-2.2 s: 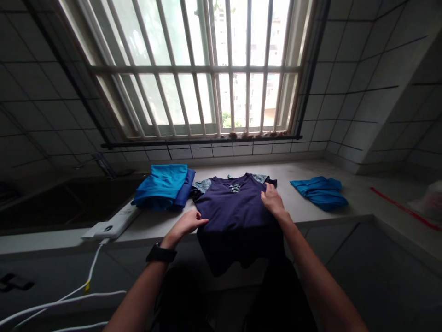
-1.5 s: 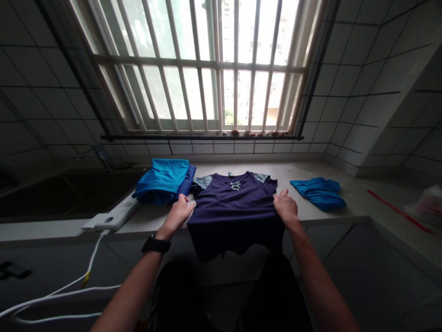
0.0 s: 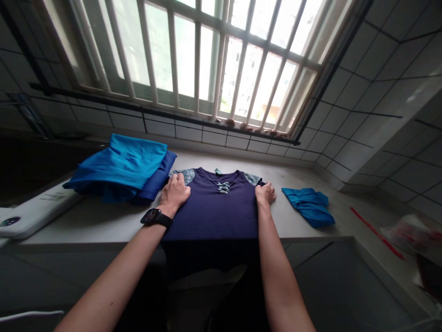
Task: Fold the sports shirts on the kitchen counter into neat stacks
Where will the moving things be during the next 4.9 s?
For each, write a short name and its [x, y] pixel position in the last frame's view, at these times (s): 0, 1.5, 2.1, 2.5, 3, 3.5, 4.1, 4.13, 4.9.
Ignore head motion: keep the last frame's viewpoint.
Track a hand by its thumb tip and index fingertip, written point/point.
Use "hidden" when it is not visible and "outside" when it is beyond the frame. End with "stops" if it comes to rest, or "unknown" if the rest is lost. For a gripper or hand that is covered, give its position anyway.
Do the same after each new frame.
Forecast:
left hand: [184, 186]/[183, 181] [186, 188]/[185, 184] [186, 189]/[185, 184] [186, 189]/[185, 185] [186, 189]/[186, 185] [187, 190]/[190, 188] [178, 180]/[176, 179] [178, 180]/[176, 180] [203, 185]/[201, 179]
right hand: [261, 186]/[266, 182] [251, 185]/[255, 168] [244, 188]/[247, 181] [245, 184]/[242, 178] [241, 186]/[238, 179] [240, 187]/[240, 181] stops

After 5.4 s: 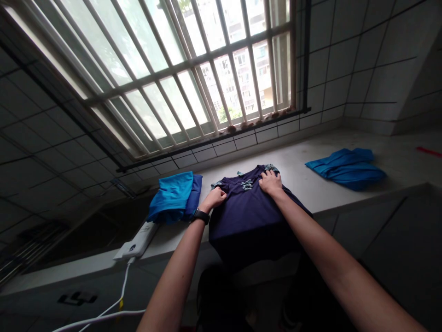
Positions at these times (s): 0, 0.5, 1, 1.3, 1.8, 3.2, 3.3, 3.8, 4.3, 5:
dark purple sports shirt: [249, 212] [251, 217] [248, 218] [245, 212] [242, 208] [245, 203] [245, 202] [249, 202] [248, 202] [247, 205]
left hand: [226, 195]/[224, 201] [221, 204]/[222, 203] [224, 193]/[219, 194] [215, 179]/[213, 177] [219, 204]/[217, 203] [206, 214]/[207, 216] [205, 220]/[208, 218] [226, 202]/[227, 196] [226, 203]/[224, 196] [225, 211]/[219, 209]
right hand: [261, 179]/[261, 175] [268, 178]/[268, 172] [261, 186]/[261, 182] [258, 167]/[255, 166] [267, 189]/[266, 187] [292, 200]/[279, 192] [293, 209]/[283, 201] [264, 188]/[267, 175] unknown

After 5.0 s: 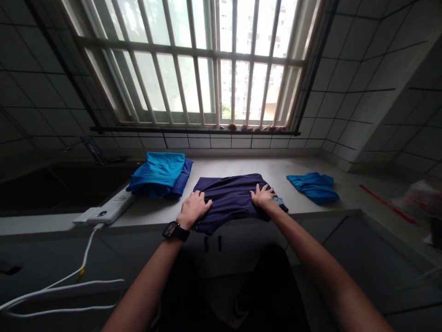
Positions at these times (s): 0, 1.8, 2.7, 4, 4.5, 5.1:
dark purple sports shirt: [230, 199] [236, 194] [238, 200] [229, 189] [226, 190] [233, 191]
left hand: [210, 199]/[204, 197] [219, 219]/[215, 210] [202, 224]/[212, 222] [209, 182]/[209, 175] [213, 191]/[215, 187] [216, 193]/[216, 189]
right hand: [250, 190]/[258, 184] [245, 181]/[243, 176] [272, 223]/[262, 219] [254, 172]/[250, 164] [248, 184]/[247, 183] [232, 205]/[228, 197]

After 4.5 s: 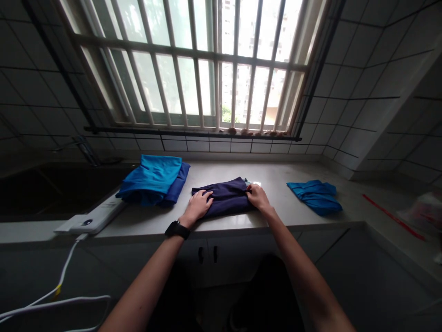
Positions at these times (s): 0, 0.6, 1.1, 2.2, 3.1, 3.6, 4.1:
dark purple sports shirt: [224, 197] [231, 199] [225, 202] [232, 201] [225, 213] [217, 212] [220, 229]
left hand: [211, 198]/[212, 193] [213, 201]/[213, 196] [224, 214]/[214, 212] [211, 181]/[216, 168] [209, 212]/[203, 208] [210, 223]/[197, 207] [200, 239]/[209, 229]
right hand: [247, 192]/[246, 191] [230, 214]/[227, 205] [245, 204]/[235, 201] [252, 190]/[252, 178] [241, 210]/[240, 207] [234, 201]/[239, 202] [229, 208]/[235, 199]

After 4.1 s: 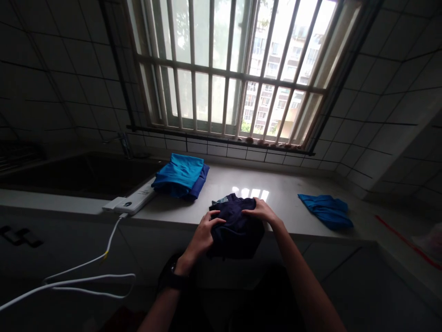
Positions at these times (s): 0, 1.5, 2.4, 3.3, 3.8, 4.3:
dark purple sports shirt: [236, 226] [182, 170] [180, 174] stops
bright blue sports shirt: [327, 210] [327, 210] [327, 210] [327, 210] [323, 207] [265, 178]
left hand: [217, 233]/[226, 225] [181, 180]/[182, 175] [232, 211]/[233, 211] [234, 205]/[232, 204] stops
right hand: [243, 210]/[249, 202] [180, 181]/[181, 174] [241, 208]/[238, 206] [275, 198]/[275, 194] [309, 205]/[310, 205] [290, 161]/[288, 161]

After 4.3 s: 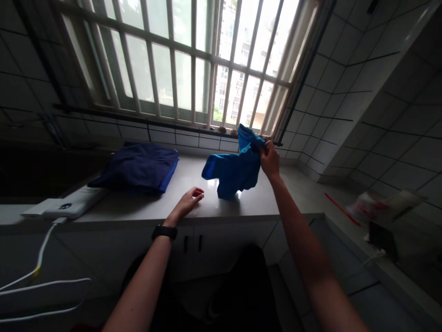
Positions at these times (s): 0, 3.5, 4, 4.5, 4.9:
bright blue sports shirt: [237, 168] [223, 191] stops
left hand: [206, 195]/[203, 195] [205, 198]/[203, 202] [205, 198]/[203, 202] [206, 199]/[209, 196] [204, 204]/[210, 202]
right hand: [259, 150]/[257, 150] [227, 196]/[225, 196] [229, 197]/[226, 195] [232, 197]/[228, 198] [232, 197]/[229, 199]

